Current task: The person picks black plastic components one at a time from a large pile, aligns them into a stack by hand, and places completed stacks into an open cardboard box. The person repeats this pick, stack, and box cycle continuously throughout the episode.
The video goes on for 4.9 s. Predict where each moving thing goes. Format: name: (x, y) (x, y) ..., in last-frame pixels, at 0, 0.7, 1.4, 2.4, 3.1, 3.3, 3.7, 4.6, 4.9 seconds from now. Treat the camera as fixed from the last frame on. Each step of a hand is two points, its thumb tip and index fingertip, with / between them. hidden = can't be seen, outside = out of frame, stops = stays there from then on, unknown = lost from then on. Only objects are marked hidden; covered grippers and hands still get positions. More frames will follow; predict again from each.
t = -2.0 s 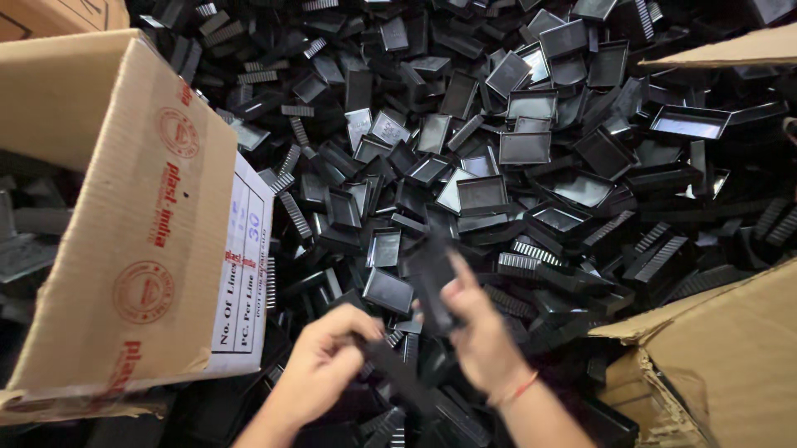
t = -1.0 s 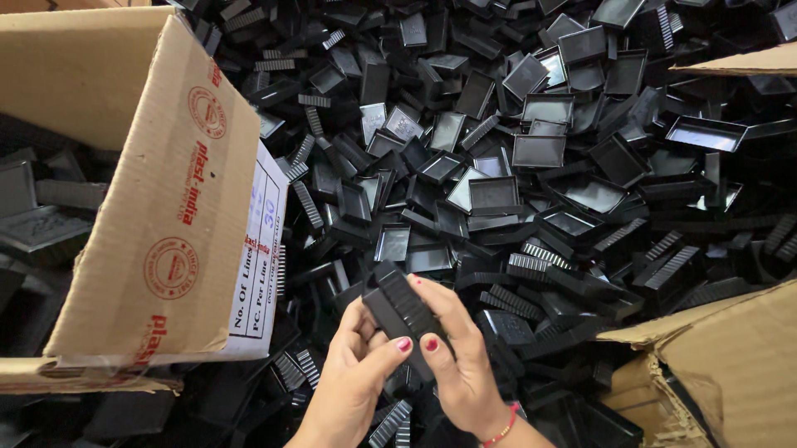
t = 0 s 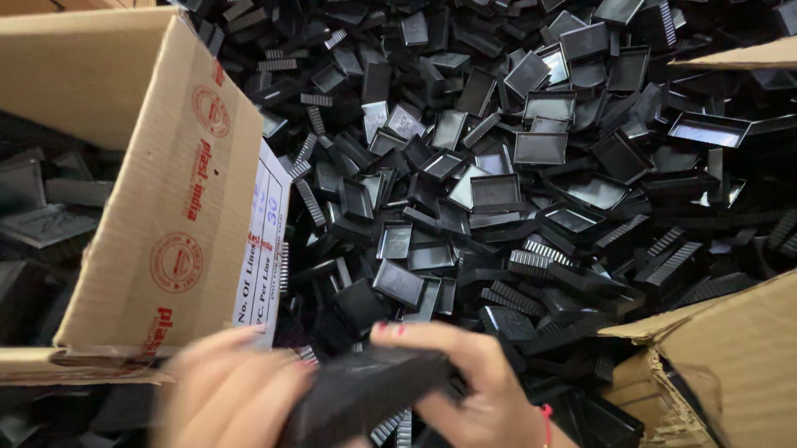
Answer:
black plastic case (two stacked halves): hidden hidden (396, 344) (360, 331) (374, 343) (378, 347) (385, 353) outside outside
left hand: (307, 368)/(281, 328) (354, 311)/(368, 297) (376, 344)/(376, 338) (327, 337)/(332, 304) (361, 348)/(358, 303) (364, 354)/(361, 305) (363, 348)/(355, 309) (286, 288)/(297, 261) (346, 404)/(342, 369)
right hand: (415, 386)/(409, 330) (400, 392)/(404, 352) (400, 402)/(412, 360) (393, 355)/(396, 323) (417, 343)/(388, 305) (416, 349)/(385, 308) (396, 384)/(381, 313) (425, 334)/(420, 301) (436, 372)/(422, 358)

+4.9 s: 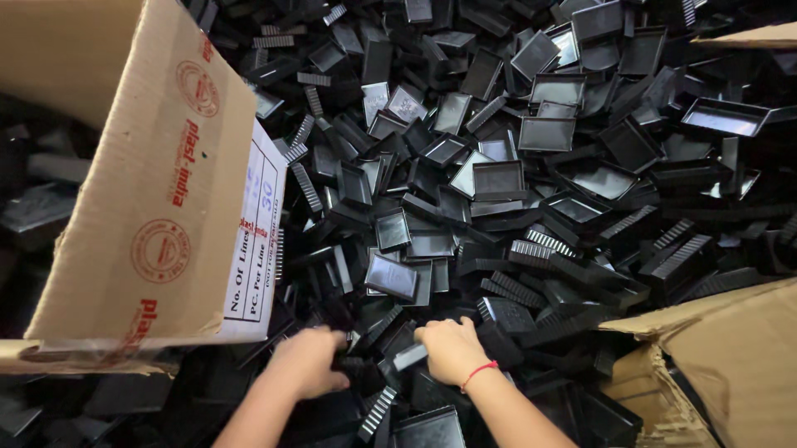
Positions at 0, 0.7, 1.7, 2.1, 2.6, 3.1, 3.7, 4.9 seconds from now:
black plastic case (two stacked halves): (410, 357) (380, 301) (365, 312) (348, 396) (43, 139) hidden hidden hidden
black plastic case (two stacked halves): hidden hidden hidden hidden hidden (396, 338) (347, 323) (385, 318)
left hand: (344, 389)/(341, 354) (338, 307)/(355, 275) (374, 338)/(348, 264) (297, 395)/(265, 338) (278, 283)/(279, 263) (383, 339)/(388, 313) (331, 314)/(340, 282) (365, 315)/(361, 273)
right hand: (434, 358)/(421, 344) (375, 339)/(385, 277) (386, 369)/(383, 295) (379, 420)/(361, 354) (402, 415)/(395, 366) (417, 365)/(420, 320) (417, 297)/(411, 287) (405, 320)/(384, 278)

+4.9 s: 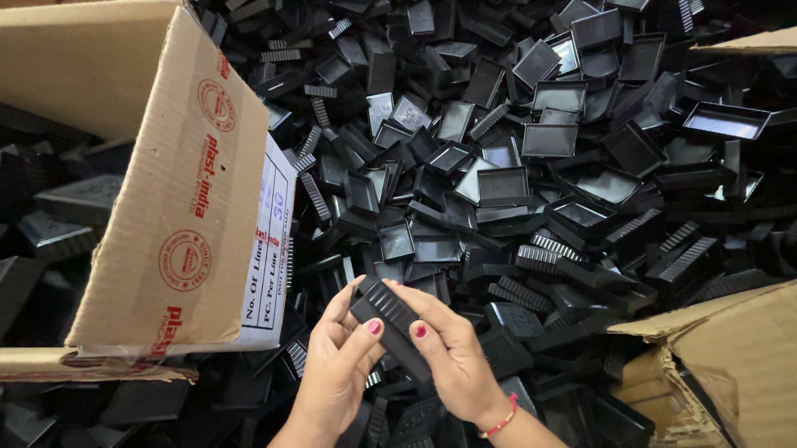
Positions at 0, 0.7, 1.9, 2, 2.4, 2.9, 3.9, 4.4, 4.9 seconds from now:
black plastic case (two stacked halves): (392, 324) (293, 379) (47, 122) (50, 174) hidden hidden hidden hidden hidden
black plastic case (two stacked halves): hidden hidden (393, 311) (393, 311) (403, 322) (405, 351) (446, 280) (471, 294) (469, 317)
left hand: (373, 321)/(368, 280) (244, 370)/(219, 343) (60, 198)/(72, 219) (76, 215)/(65, 221) (391, 322)/(407, 286) (396, 378)/(391, 329) (436, 328)/(384, 257) (487, 363)/(429, 250) (488, 366)/(436, 262)
right hand: (413, 325)/(391, 285) (416, 369)/(407, 306) (409, 360)/(406, 326) (409, 369)/(404, 326) (415, 395)/(413, 354) (415, 387)/(419, 343) (471, 274)/(467, 269) (511, 333)/(489, 268) (475, 373)/(473, 291)

